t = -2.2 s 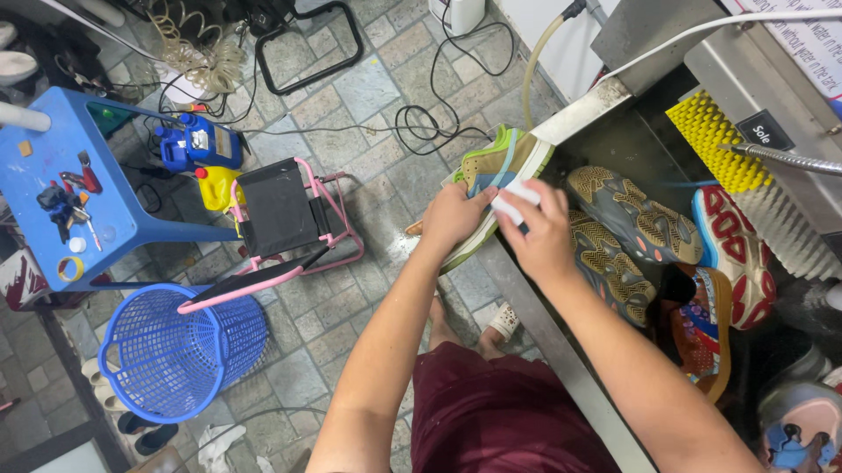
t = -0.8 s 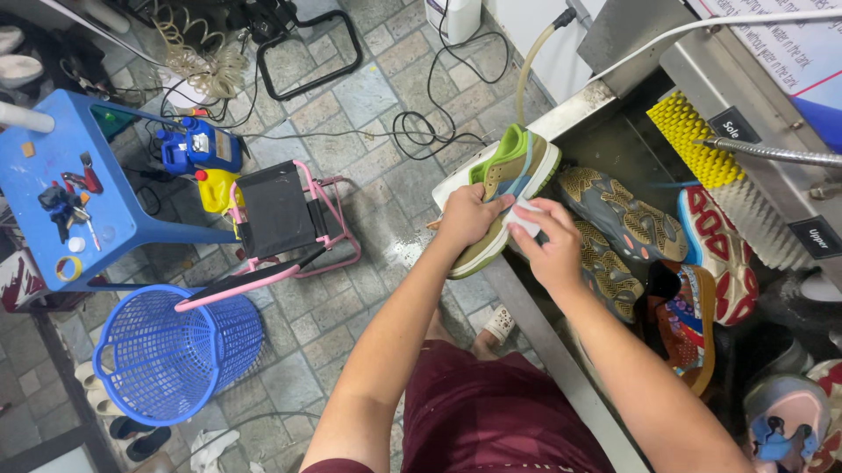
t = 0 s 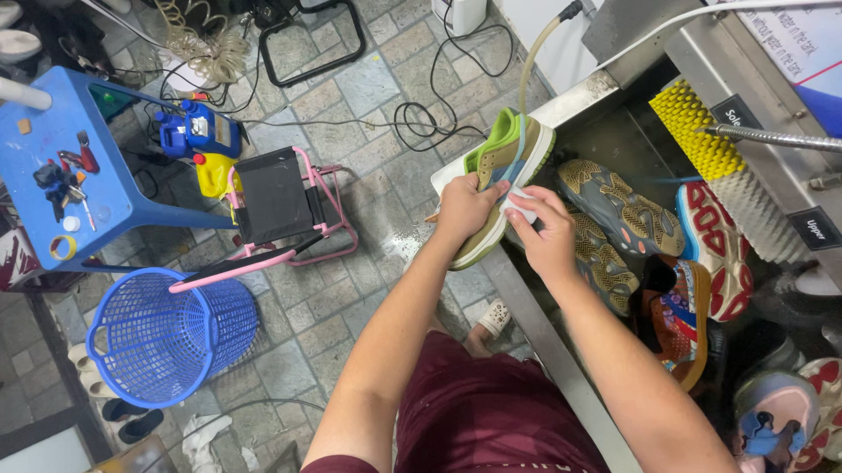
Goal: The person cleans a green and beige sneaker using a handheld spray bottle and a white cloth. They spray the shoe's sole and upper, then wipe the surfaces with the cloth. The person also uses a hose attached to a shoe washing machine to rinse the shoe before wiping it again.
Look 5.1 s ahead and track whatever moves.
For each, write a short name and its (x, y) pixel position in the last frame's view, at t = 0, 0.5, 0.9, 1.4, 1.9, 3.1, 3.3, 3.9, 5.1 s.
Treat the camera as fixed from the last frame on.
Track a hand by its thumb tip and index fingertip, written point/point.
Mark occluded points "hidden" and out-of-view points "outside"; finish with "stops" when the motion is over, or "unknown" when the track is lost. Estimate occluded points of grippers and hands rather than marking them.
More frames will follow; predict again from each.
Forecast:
green and beige sneaker: (501, 181) (473, 170) (458, 133) (455, 130) (453, 129) (475, 134) (477, 147) (472, 135) (486, 173)
white cleaning sponge: (521, 205) (507, 184) (489, 149) (500, 143) (497, 136) (534, 189) (531, 153) (541, 166) (563, 143)
left hand: (506, 185)/(494, 192) (479, 173)/(475, 184) (469, 146)/(457, 145) (474, 149)/(461, 139) (469, 145)/(460, 139) (511, 143)/(505, 164) (513, 155)/(507, 173) (513, 133)/(501, 167) (501, 138)/(519, 143)
right hand: (509, 219)/(512, 202) (505, 188)/(510, 158) (475, 143)/(482, 134) (485, 134)/(491, 131) (481, 131)/(486, 129) (520, 178)/(526, 173) (518, 143)/(521, 143) (527, 157)/(534, 155) (562, 128)/(565, 127)

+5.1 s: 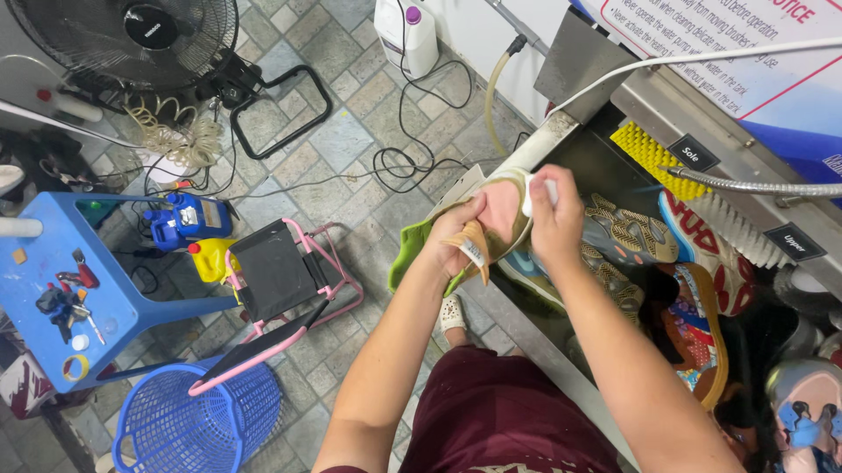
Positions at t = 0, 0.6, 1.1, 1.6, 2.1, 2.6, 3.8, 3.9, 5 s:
green and beige sneaker: (471, 230) (480, 237) (476, 227) (480, 234) (484, 246) (487, 247) (495, 246) (489, 247) (497, 242)
white cleaning sponge: (538, 194) (537, 193) (535, 204) (540, 208) (508, 242) (521, 214) (518, 293) (523, 290) (521, 302)
left hand: (478, 195)/(496, 194) (480, 209)/(504, 218) (411, 247)/(495, 214) (505, 293)/(498, 239) (462, 263)/(481, 219) (466, 267)/(484, 219) (475, 267)/(484, 226) (473, 267)/(484, 229) (498, 265)/(499, 257)
right hand: (534, 182)/(537, 178) (536, 176)/(537, 173) (528, 189)/(531, 187) (533, 192)/(538, 192) (499, 239)/(509, 230) (510, 206)/(522, 200) (511, 280)/(520, 277) (511, 289)/(522, 278) (511, 300)/(523, 287)

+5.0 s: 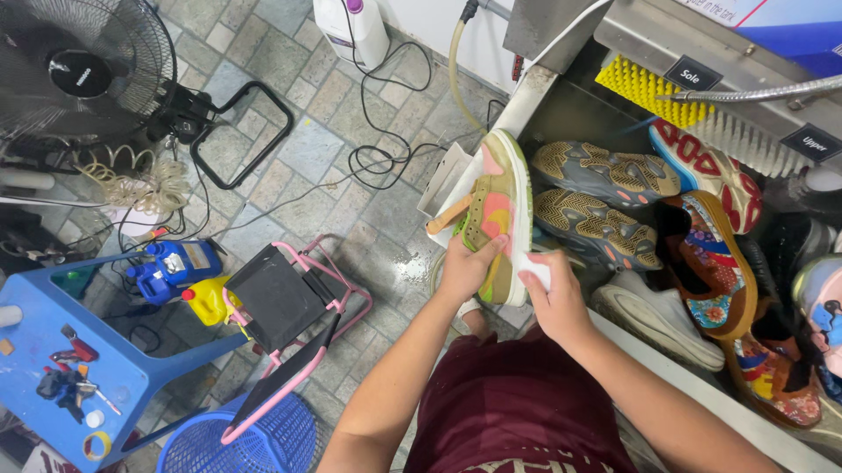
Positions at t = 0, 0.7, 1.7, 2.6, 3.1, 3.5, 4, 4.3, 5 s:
green and beige sneaker: (497, 215) (500, 218) (498, 228) (554, 230) (540, 242) (558, 230) (518, 246) (502, 222) (499, 227)
white cleaning sponge: (534, 272) (531, 269) (537, 220) (657, 268) (620, 247) (611, 219) (610, 233) (578, 251) (539, 220)
left hand: (503, 239)/(502, 230) (504, 240)/(500, 229) (505, 286)/(503, 272) (604, 240)/(600, 239) (586, 243)/(580, 247) (603, 270)/(579, 227) (579, 215)/(545, 227) (546, 181)/(532, 195) (512, 161)/(509, 169)
right hand: (524, 271)/(533, 256) (520, 269)/(530, 254) (524, 218)/(537, 203) (645, 262)/(654, 243) (602, 242)/(603, 235) (603, 207)/(600, 202) (605, 224)/(606, 215) (567, 238)/(578, 227) (526, 216)/(536, 200)

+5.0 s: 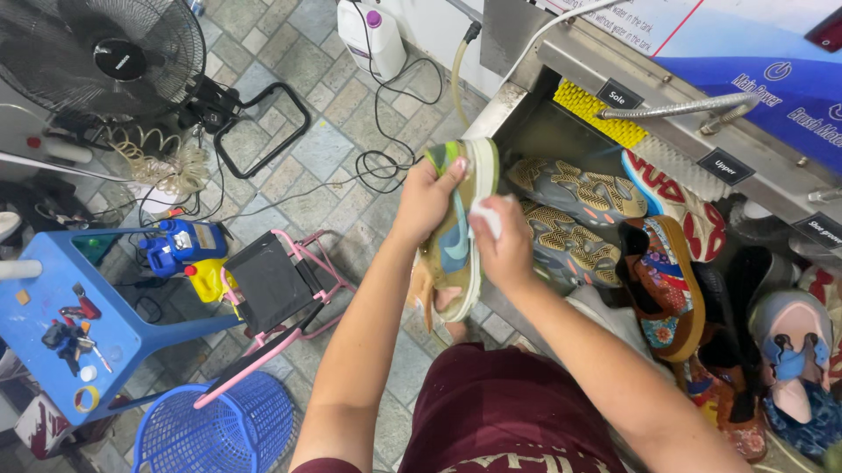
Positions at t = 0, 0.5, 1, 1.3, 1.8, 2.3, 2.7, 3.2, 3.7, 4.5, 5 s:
green and beige sneaker: (455, 226) (433, 213) (436, 211) (440, 210) (441, 205) (446, 193) (484, 250) (555, 267) (579, 230) (602, 241) (597, 266)
white cleaning sponge: (487, 219) (447, 250) (451, 238) (459, 245) (465, 182) (529, 210) (566, 307) (675, 369) hidden hidden hidden
left hand: (468, 165)/(468, 173) (412, 152)/(424, 158) (406, 153)/(421, 162) (416, 161)/(420, 162) (441, 248)/(440, 220) (447, 205)/(445, 208) (489, 263)/(494, 269) (554, 265)/(558, 261) (587, 272)/(594, 250) (604, 290)/(611, 273) (586, 306)/(575, 287)
right hand: (476, 215)/(485, 202) (444, 254)/(447, 243) (453, 243)/(458, 232) (461, 252)/(467, 241) (462, 182)/(467, 180) (529, 221)/(564, 204) (533, 302)/(553, 259) (638, 334)/(655, 321) (672, 425)/(715, 437) outside (708, 235)/(724, 241)

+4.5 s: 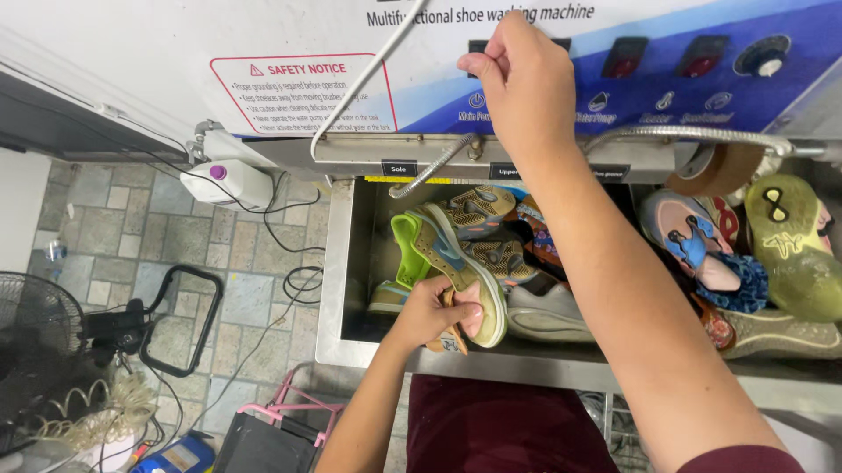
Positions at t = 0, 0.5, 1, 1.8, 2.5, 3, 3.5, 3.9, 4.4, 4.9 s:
green and beige sneaker: (450, 273) (458, 295) (465, 278) (449, 222) (443, 243) (454, 240) (437, 266) (441, 272) (454, 266) (485, 243)
left hand: (475, 310)/(474, 292) (468, 333)/(454, 321) (414, 298)/(423, 290) (410, 228)/(398, 199) (432, 248)/(409, 219) (422, 257)/(417, 230) (414, 249)/(399, 240) (431, 279)/(436, 274) (449, 249)/(451, 233) (459, 233)/(453, 231)
right hand: (465, 51)/(499, 54) (501, 233)/(512, 231) (503, 294)/(515, 259) (487, 180)/(492, 176) (451, 188)/(462, 179) (468, 205)/(472, 202) (454, 297)/(459, 254) (458, 299)/(463, 263) (468, 302)/(489, 260) (501, 245)/(497, 212)

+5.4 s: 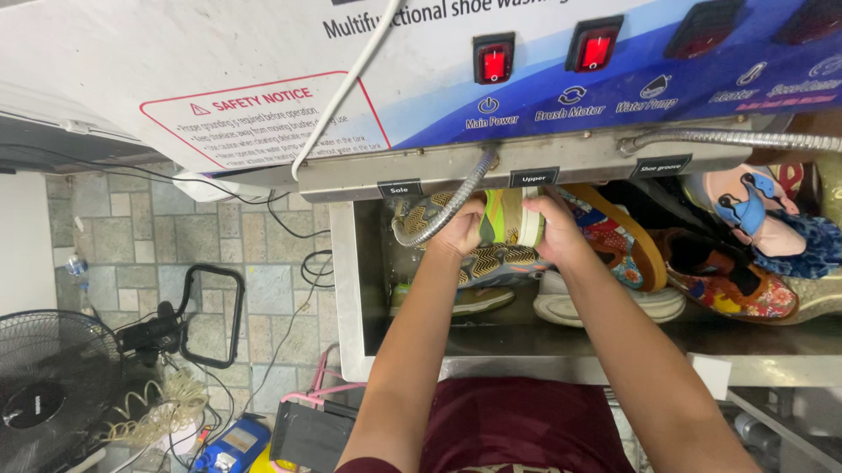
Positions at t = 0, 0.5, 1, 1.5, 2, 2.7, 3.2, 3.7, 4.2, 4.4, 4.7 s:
green and beige sneaker: (510, 218) (520, 240) (529, 255) (524, 262) (532, 271) (513, 268) (540, 278) (534, 264) (538, 252) (541, 257) (545, 239)
left hand: (487, 209)/(491, 192) (494, 252)/(501, 197) (520, 257)/(518, 224) (505, 250)/(511, 227) (523, 297)/(536, 254) (508, 225)/(521, 200) (502, 260)/(511, 281) (484, 271)/(489, 267) (494, 250)/(507, 254) (515, 262)/(527, 271) (488, 198)/(503, 200)
right hand: (531, 203)/(520, 183) (543, 259)/(533, 208) (546, 303)/(557, 236) (540, 312)/(549, 247) (543, 280)/(555, 237) (532, 219)/(513, 220) (563, 274)/(546, 246) (567, 261)/(543, 236) (558, 272)/(544, 224) (552, 294)/(559, 236) (534, 260)/(599, 217)

